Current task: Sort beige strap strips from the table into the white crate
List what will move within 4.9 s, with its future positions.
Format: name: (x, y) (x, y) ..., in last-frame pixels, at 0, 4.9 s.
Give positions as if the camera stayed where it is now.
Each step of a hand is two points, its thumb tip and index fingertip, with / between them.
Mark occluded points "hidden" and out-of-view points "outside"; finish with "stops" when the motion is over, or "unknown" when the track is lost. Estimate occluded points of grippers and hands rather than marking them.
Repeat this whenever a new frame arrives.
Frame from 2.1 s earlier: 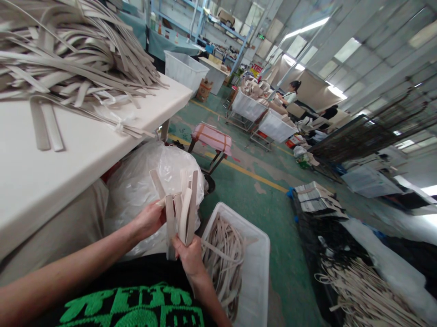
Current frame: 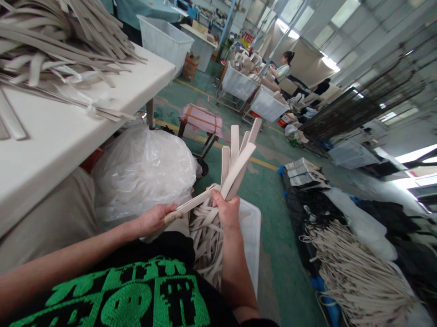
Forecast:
bundle of beige strap strips: (227, 182) (239, 227)
left hand: (183, 215)/(180, 222) (133, 214)/(128, 213)
right hand: (213, 189)/(210, 192) (236, 226)/(229, 227)

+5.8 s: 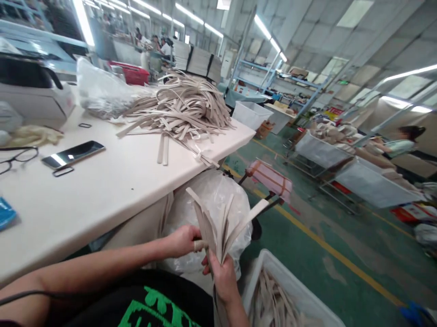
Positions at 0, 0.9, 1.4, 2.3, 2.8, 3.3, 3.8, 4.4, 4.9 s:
bundle of beige strap strips: (218, 245) (234, 248) (229, 250) (298, 237) (312, 252) (220, 234) (217, 229) (238, 255) (229, 269)
translucent backing film strip: hidden hidden hidden (228, 236) (273, 231) (200, 241) (199, 241) (194, 211) (193, 210)
right hand: (209, 247)/(205, 256) (224, 248)/(220, 254) (219, 247)/(215, 254) (281, 228)/(274, 228) (298, 239)/(302, 246) (205, 235)/(201, 239) (202, 232)/(205, 238) (222, 254)/(217, 267) (214, 270)/(210, 288)

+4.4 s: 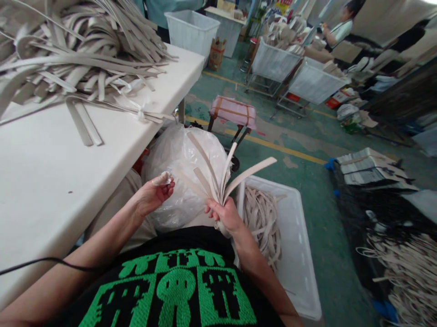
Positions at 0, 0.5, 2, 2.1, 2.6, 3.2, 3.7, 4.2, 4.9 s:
bundle of beige strap strips: (220, 193) (216, 206) (202, 193) (203, 196) (205, 185) (201, 193) (197, 207) (209, 218) (223, 216)
left hand: (167, 176)/(169, 177) (167, 175)/(168, 176) (180, 186)/(179, 190) (180, 183)/(177, 187) (189, 183)/(184, 187) (192, 197)/(185, 201) (192, 206)/(187, 206) (200, 220)/(191, 223) (206, 209)/(203, 206)
right hand: (206, 199)/(206, 210) (203, 214)/(206, 226) (197, 203)/(196, 205) (201, 204)/(200, 206) (200, 195)/(198, 197) (199, 204)/(198, 207) (202, 218)/(201, 221) (215, 230)/(214, 233) (219, 221)/(217, 229)

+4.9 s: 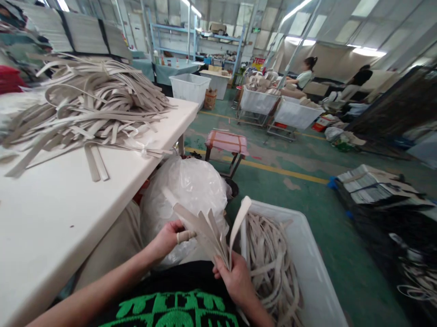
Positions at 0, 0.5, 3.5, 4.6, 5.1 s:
bundle of beige strap strips: (217, 245) (210, 245) (242, 280) (230, 262) (234, 259)
left hand: (198, 237)/(197, 235) (193, 241)/(188, 242) (209, 245)/(203, 244) (218, 262)/(216, 264) (213, 248)/(207, 248)
right hand: (214, 252)/(214, 263) (208, 254)/(209, 261) (234, 281)/(230, 289) (222, 270)/(221, 272) (229, 266)/(230, 279)

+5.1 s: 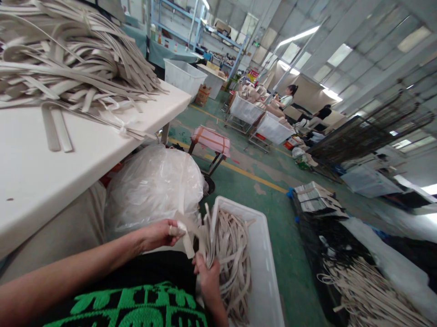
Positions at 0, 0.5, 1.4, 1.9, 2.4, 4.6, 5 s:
bundle of beige strap strips: (203, 243) (190, 228) (210, 242) (197, 208) (204, 206) (226, 205) (183, 206)
left hand: (185, 232)/(179, 232) (181, 230)/(178, 229) (170, 172)/(173, 173) (184, 216)/(176, 232) (189, 235)/(172, 237) (130, 192)/(129, 196) (126, 210)/(129, 211)
right hand: (197, 249)/(196, 261) (184, 230)/(180, 228) (198, 247)/(195, 256) (183, 213)/(186, 221) (190, 210)/(192, 209) (217, 211)/(212, 221) (168, 207)/(162, 214)

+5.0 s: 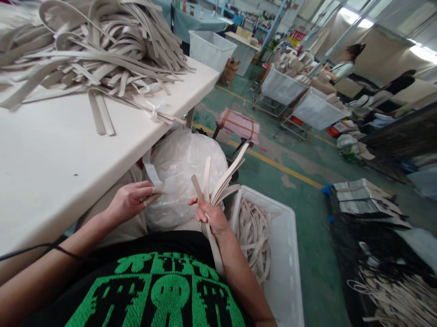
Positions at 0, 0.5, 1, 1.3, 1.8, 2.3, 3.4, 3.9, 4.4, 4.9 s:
bundle of beige strap strips: (212, 198) (197, 189) (232, 168) (252, 162) (253, 164) (226, 195) (209, 197) (218, 203) stops
translucent backing film strip: (152, 173) (178, 204) (194, 190) (205, 184) (201, 191) (172, 177) hidden hidden hidden hidden
left hand: (159, 196)/(161, 196) (174, 210)/(171, 215) (178, 209)/(173, 210) (175, 214)/(171, 212) (167, 226)/(159, 227) (176, 182)/(173, 183) (197, 189)/(194, 191) (206, 199)/(200, 201) (206, 193)/(200, 192) (210, 199)/(206, 201)
right hand: (197, 197)/(192, 204) (180, 196)/(183, 193) (215, 166)/(218, 165) (240, 153)/(242, 156) (244, 153)/(246, 156) (214, 193)/(211, 197) (197, 204)/(193, 209) (202, 205)/(199, 213) (208, 206)/(204, 218) (207, 204)/(201, 213)

